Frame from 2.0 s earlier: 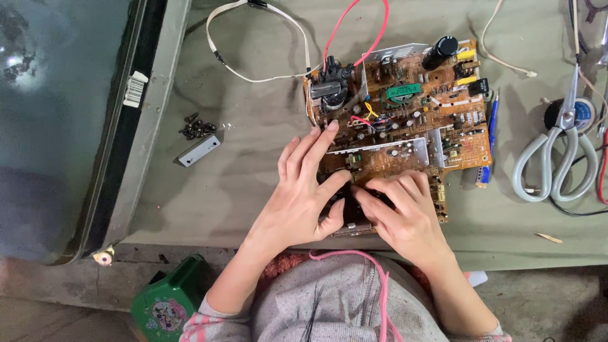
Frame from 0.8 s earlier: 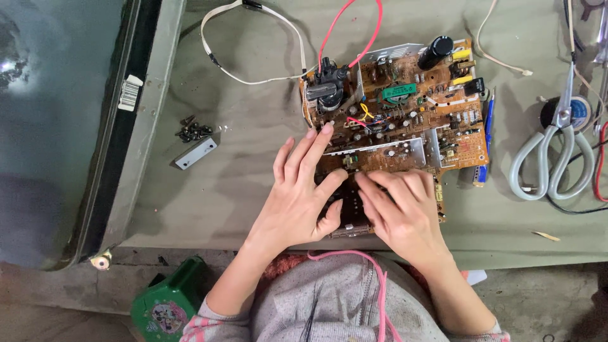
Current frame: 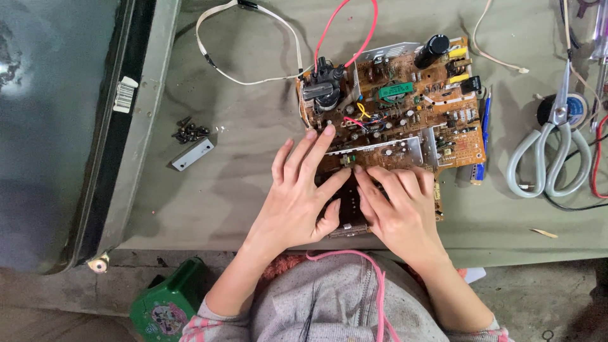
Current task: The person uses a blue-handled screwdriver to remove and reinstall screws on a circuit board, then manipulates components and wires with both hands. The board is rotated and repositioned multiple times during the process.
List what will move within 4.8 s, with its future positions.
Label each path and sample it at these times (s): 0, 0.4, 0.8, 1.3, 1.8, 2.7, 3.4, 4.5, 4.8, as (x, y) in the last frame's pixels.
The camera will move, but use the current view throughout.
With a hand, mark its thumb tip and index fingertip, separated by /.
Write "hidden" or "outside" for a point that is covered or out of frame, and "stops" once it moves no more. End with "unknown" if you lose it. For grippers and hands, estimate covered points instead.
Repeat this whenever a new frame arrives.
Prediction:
left hand: (338, 201)/(348, 171) (340, 200)/(350, 171) (342, 198)/(343, 193) (334, 194)/(335, 186) (379, 148)/(368, 174) (385, 151)/(400, 154) (387, 159)/(418, 147) (389, 162)/(411, 157) (387, 161)/(417, 149)
right hand: (364, 188)/(355, 169) (365, 188)/(355, 170) (378, 198)/(374, 191) (383, 190)/(379, 178) (382, 192)/(380, 186) (380, 189)/(385, 187) (382, 189)/(387, 189) (399, 187)/(399, 185) (401, 187)/(401, 185)

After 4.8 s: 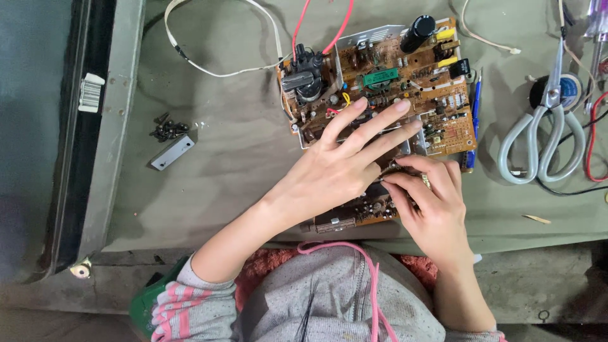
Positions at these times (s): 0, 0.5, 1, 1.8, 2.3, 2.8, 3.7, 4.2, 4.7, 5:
left hand: (373, 152)/(404, 138) (389, 156)/(374, 174) (413, 181)/(396, 196) (407, 185)/(398, 199) (401, 178)/(414, 177) (397, 176)/(415, 177) (399, 186)/(425, 193) (388, 182)/(425, 193) (416, 172)/(434, 170) (414, 169)/(428, 168)
right hand: (389, 178)/(389, 176) (403, 183)/(404, 178) (422, 201)/(423, 195) (411, 200)/(414, 195) (409, 200)/(407, 199) (407, 200)/(406, 198) (450, 202)/(452, 197) (450, 201)/(451, 198) (460, 186)/(460, 178) (446, 167)/(451, 164)

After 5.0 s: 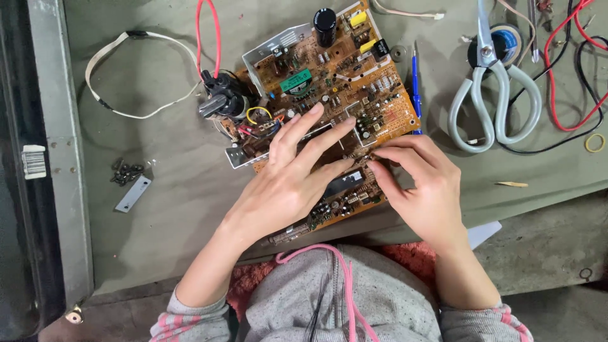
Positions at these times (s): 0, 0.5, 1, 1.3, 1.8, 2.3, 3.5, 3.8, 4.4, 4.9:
left hand: (334, 170)/(349, 164) (335, 171)/(344, 167) (319, 170)/(345, 170) (320, 170)/(344, 170) (314, 171)/(338, 169) (314, 173)/(339, 168) (305, 235)/(296, 218) (289, 235)/(282, 225) (279, 243)/(271, 231) (276, 241)/(269, 228)
right hand: (373, 158)/(377, 154) (372, 155)/(375, 159) (362, 156)/(364, 152) (362, 156)/(364, 153) (372, 158)/(373, 155) (372, 159)/(373, 161) (384, 207)/(390, 192) (378, 216)/(381, 198) (417, 173)/(418, 154) (374, 196)/(367, 186)

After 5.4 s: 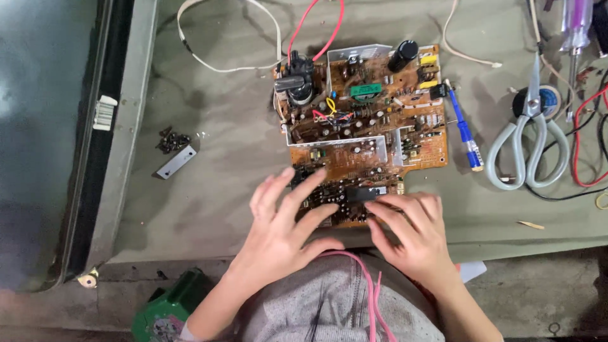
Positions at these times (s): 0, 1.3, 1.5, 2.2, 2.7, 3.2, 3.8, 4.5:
left hand: (347, 243)/(331, 206) (363, 210)/(356, 219) (363, 209)/(356, 219) (362, 205)/(354, 217) (362, 208)/(353, 215) (354, 226)/(348, 215) (328, 228)/(320, 212) (326, 224)/(317, 212)
right hand: (371, 217)/(371, 205) (372, 214)/(375, 213) (370, 217)/(374, 216) (369, 216)/(373, 215) (375, 216)/(374, 209) (369, 216)/(369, 209) (345, 216)/(352, 215) (344, 210)/(348, 214)

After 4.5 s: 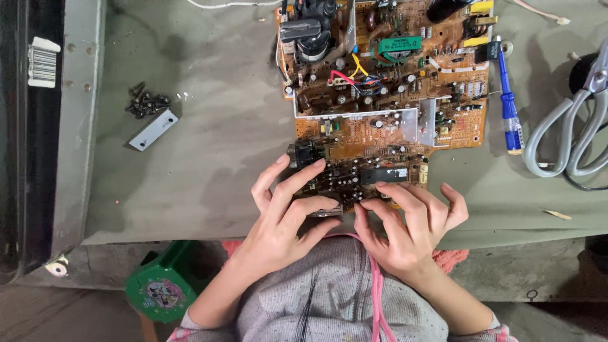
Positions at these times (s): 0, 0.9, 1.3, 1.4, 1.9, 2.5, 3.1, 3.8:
left hand: (338, 215)/(329, 202) (320, 212)/(315, 194) (298, 224)/(287, 222) (293, 223)/(289, 224) (291, 217)/(287, 222) (294, 217)/(277, 221) (290, 211)/(290, 202) (291, 209)/(292, 201)
right hand: (361, 199)/(366, 204) (352, 210)/(361, 210) (339, 223)/(334, 225) (331, 219)/(330, 229) (314, 216)/(322, 228) (314, 216)/(323, 223) (317, 218)/(327, 211) (317, 218)/(322, 225)

